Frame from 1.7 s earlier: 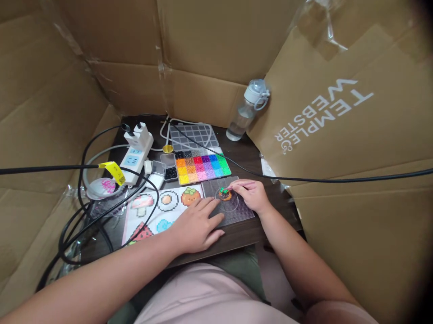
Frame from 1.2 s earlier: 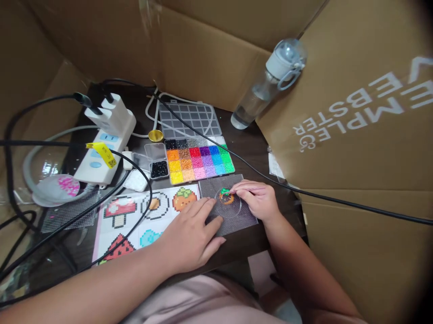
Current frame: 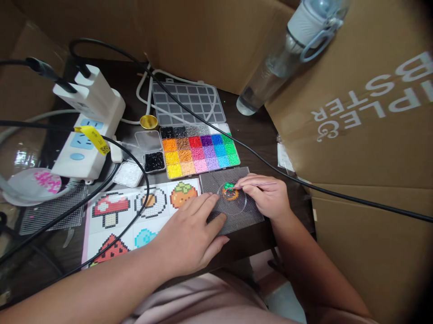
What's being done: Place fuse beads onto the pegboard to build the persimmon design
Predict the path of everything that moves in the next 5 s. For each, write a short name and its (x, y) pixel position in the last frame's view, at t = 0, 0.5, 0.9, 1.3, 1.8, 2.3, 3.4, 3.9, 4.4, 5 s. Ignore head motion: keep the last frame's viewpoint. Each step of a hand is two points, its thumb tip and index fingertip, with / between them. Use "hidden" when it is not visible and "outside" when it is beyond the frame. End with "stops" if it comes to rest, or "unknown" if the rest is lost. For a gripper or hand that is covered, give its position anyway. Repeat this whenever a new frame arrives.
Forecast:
pink tweezers: (248, 185) (248, 185) (248, 186) (248, 187) (248, 188) (249, 188) (256, 172) (232, 131) (209, 149) (206, 153)
right hand: (242, 184)/(236, 189) (241, 184)/(235, 189) (241, 185)/(235, 189) (241, 186)/(236, 190) (241, 187)/(236, 190) (240, 187)/(236, 191) (260, 167)/(251, 166) (223, 133)/(219, 129) (201, 151)/(195, 152) (197, 154)/(191, 154)

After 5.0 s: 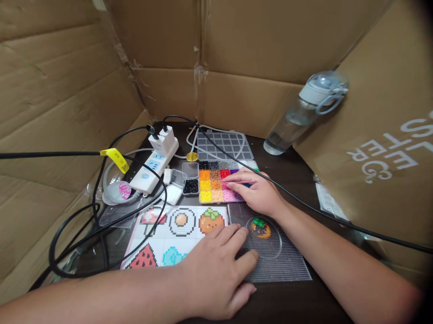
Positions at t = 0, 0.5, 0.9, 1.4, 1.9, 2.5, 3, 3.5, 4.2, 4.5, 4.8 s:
pink tweezers: (235, 182) (235, 181) (236, 180) (235, 180) (235, 181) (242, 177) (279, 202) (288, 230) (285, 229) (282, 198) (240, 174)
right hand: (227, 182)/(222, 181) (227, 182)/(222, 181) (230, 178)/(226, 180) (230, 178)/(226, 181) (230, 180)/(225, 182) (235, 178)/(231, 180) (273, 201)/(268, 200) (281, 231)/(272, 229) (280, 230)/(272, 229) (275, 200)/(268, 197) (235, 177)/(233, 179)

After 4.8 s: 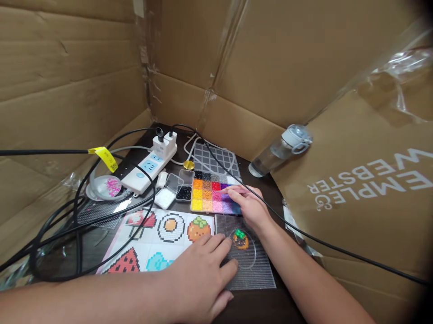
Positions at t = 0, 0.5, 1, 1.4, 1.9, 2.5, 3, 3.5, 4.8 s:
pink tweezers: (232, 189) (231, 180) (221, 175) (215, 182) (215, 182) (214, 182) (232, 183) (268, 211) (263, 244)
left hand: (236, 299)/(235, 266) (235, 296)/(233, 264) (236, 298)/(234, 264) (235, 297)/(234, 264) (235, 297)/(234, 264) (235, 297)/(234, 264) (236, 299)/(233, 265) (233, 298)/(233, 266) (230, 292)/(232, 267)
right hand: (227, 190)/(224, 192) (227, 179)/(226, 181) (218, 174)/(218, 176) (209, 182)/(207, 183) (209, 182)/(207, 183) (210, 181)/(208, 182) (225, 181)/(223, 182) (264, 212)/(260, 209) (256, 244)/(251, 240)

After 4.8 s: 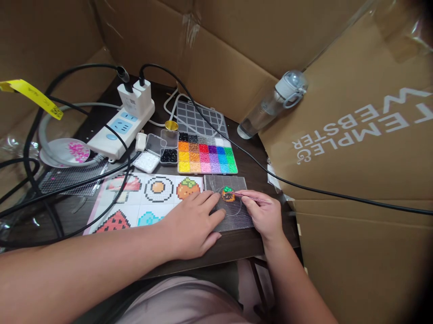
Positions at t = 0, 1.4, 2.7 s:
pink tweezers: (248, 195) (204, 140) (213, 137)
right hand: (242, 196)/(237, 193) (197, 139)/(193, 141) (209, 135)/(207, 140)

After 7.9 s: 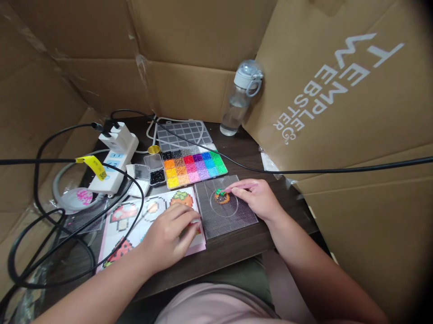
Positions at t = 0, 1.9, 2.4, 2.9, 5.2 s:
pink tweezers: (234, 188) (368, 193) (363, 189) (301, 175) (220, 146)
long black cable: (279, 172) (332, 171) (334, 162) (294, 165) (264, 167)
right hand: (230, 189)/(226, 189) (362, 166)/(342, 159) (369, 158)/(347, 149) (287, 168)/(292, 144) (212, 139)/(211, 144)

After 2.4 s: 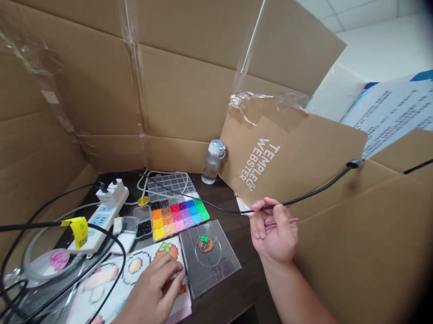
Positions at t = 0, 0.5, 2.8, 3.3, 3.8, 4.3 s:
pink tweezers: (279, 223) (255, 217) (202, 196) (199, 196) stops
long black cable: (269, 207) (254, 209) (239, 211) stops
right hand: (277, 205)/(266, 200) (247, 212)/(247, 195) (196, 192)/(195, 195) (196, 190)/(194, 194) (196, 190)/(192, 194) (191, 194)/(190, 195)

